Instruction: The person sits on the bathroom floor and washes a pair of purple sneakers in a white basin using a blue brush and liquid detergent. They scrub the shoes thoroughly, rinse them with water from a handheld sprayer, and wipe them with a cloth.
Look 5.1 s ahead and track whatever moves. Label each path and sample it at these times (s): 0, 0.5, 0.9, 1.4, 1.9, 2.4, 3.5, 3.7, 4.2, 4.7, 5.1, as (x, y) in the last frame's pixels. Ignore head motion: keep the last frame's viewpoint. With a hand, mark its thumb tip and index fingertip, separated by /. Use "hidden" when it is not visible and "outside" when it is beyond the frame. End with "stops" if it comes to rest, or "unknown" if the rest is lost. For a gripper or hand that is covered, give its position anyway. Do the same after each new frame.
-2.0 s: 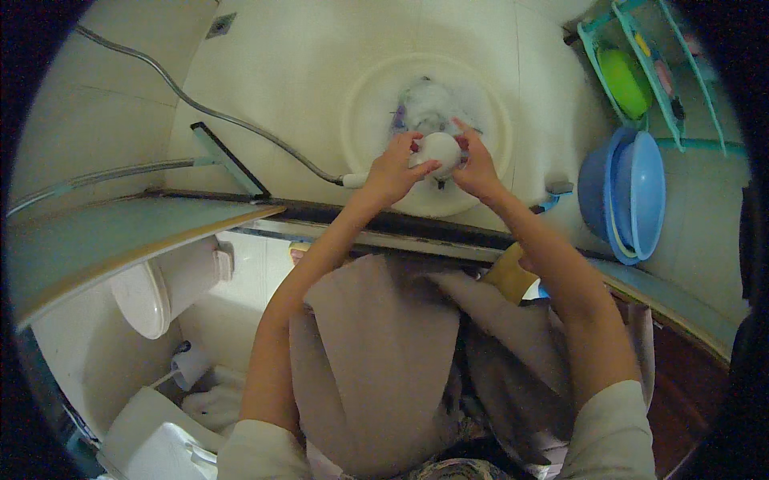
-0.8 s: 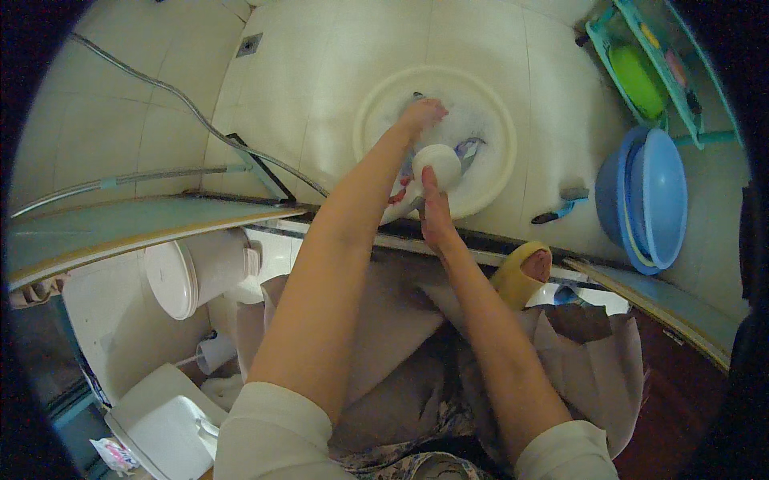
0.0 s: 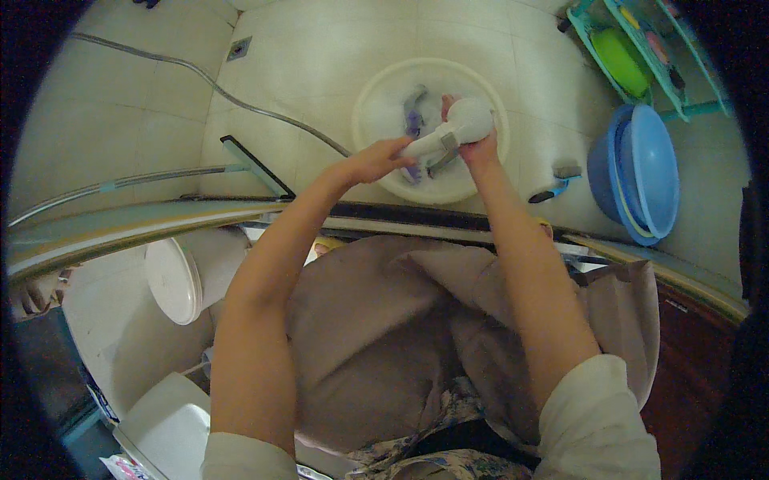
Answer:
white handheld shower head: (451, 134) (426, 141) (404, 116) (437, 113) (410, 90) (392, 93) (344, 138) (338, 145) stops
crumpled white tissue: hidden hidden hidden hidden hidden hidden outside outside outside outside (353, 476)
white toilet seat and lid: hidden hidden hidden hidden hidden hidden outside outside outside outside (278, 473)
left hand: (414, 163)/(416, 153) (392, 169)/(395, 155) (403, 133)/(405, 114) (407, 142)/(412, 119) (392, 124)/(389, 103) (380, 129)/(373, 107) (313, 162)/(290, 128) (231, 371)/(211, 345) outside/(256, 476) outside (351, 476)/(350, 474)
right hand: (491, 106)/(459, 96) (440, 104)/(425, 98) (418, 80)/(408, 96) (456, 83)/(440, 81) (410, 102)/(414, 122) (397, 75)/(387, 89) (493, 129)/(449, 82) (474, 110)/(411, 68) (269, 225)/(229, 207) (238, 384)/(222, 375) (215, 297)/(198, 279)

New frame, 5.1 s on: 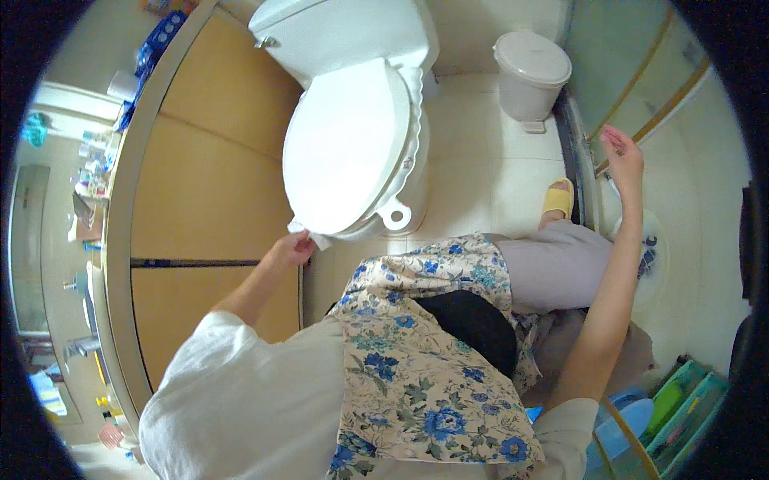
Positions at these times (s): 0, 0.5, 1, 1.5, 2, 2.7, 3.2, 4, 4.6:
crumpled white tissue: (308, 234) (218, 131) (231, 4) outside (588, 69) (618, 211) (659, 228) (661, 341) (659, 362)
white toilet seat and lid: (348, 148) (307, 79) (312, 26) (278, 27) (304, 36) stops
purple sneaker: (649, 259) (649, 259) (649, 259) (649, 259) (649, 259) (634, 273) (642, 283) (625, 282) (627, 288)
left hand: (305, 231)/(306, 230) (210, 133)/(213, 129) (227, 1)/outside outside (565, 57)/(565, 57) (620, 206)/(615, 209) (662, 224)/(657, 226) (673, 319)/(667, 326) (672, 329)/(663, 343)
right hand: (604, 138)/(607, 126) (665, 184)/(664, 178) (686, 232)/(688, 226) (693, 292)/(694, 286) (644, 332)/(645, 330) (615, 279)/(635, 284) (630, 282)/(649, 289) (613, 284)/(629, 279) (612, 289)/(618, 290)

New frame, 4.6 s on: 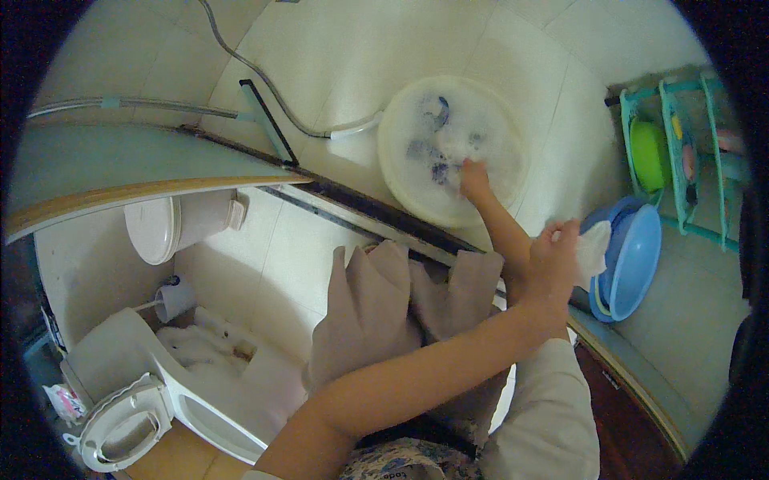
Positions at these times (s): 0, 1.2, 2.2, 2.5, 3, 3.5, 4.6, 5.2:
crumpled white tissue: (591, 251) (594, 237) (599, 239) (602, 237) (608, 243) (569, 193) (468, 146) (484, 119)
purple sneaker: (466, 151) (467, 158) (451, 138) (456, 152) (465, 130) (447, 141) hidden (519, 146)
left hand: (570, 216)/(574, 229) (571, 198)/(571, 212) (574, 201)/(576, 215) (576, 200)/(576, 216) (584, 207)/(583, 219) (535, 155)/(544, 175) (474, 140)/(463, 130) (496, 106)/(487, 107)
right hand: (455, 173)/(463, 161) (451, 178)/(461, 147) (448, 176)/(456, 132) (451, 175)/(454, 144) (464, 165)/(472, 118) (447, 171)/(450, 130) (432, 162)/(446, 140) (490, 174)/(502, 135)

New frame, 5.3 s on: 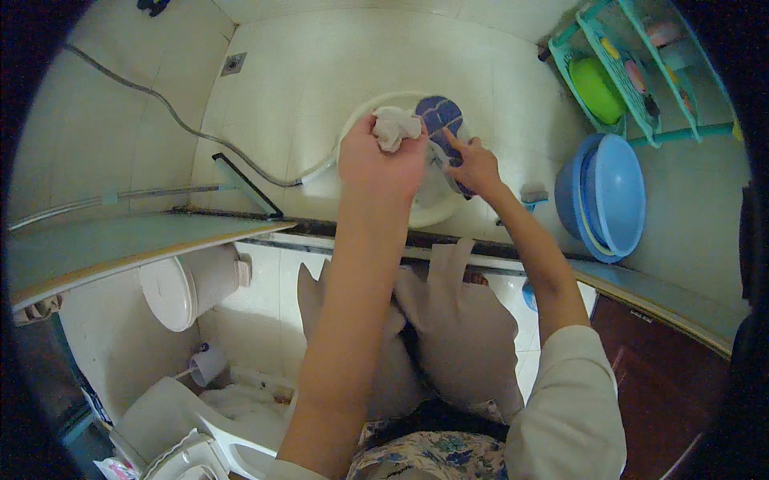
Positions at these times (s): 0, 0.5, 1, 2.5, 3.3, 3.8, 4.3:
crumpled white tissue: (395, 127) (386, 125) (397, 129) (336, 126) (337, 128) (346, 124) (330, 128)
purple sneaker: (447, 137) (463, 129) (522, 140) (469, 135) stops
purple sneaker: (362, 155) (362, 155) (362, 155) (403, 148) (401, 155) (405, 153) (398, 152)
left hand: (363, 108)/(385, 106) (360, 113)/(374, 104) (379, 114)/(392, 106) (312, 118)/(325, 106) (316, 118)/(331, 106) (321, 113)/(333, 103) (310, 119)/(322, 108)
right hand: (449, 168)/(446, 130) (445, 171)/(446, 133) (534, 154)/(513, 146) (402, 173)/(427, 126) (400, 178)/(398, 143) (407, 181)/(399, 144) (404, 173)/(389, 142)

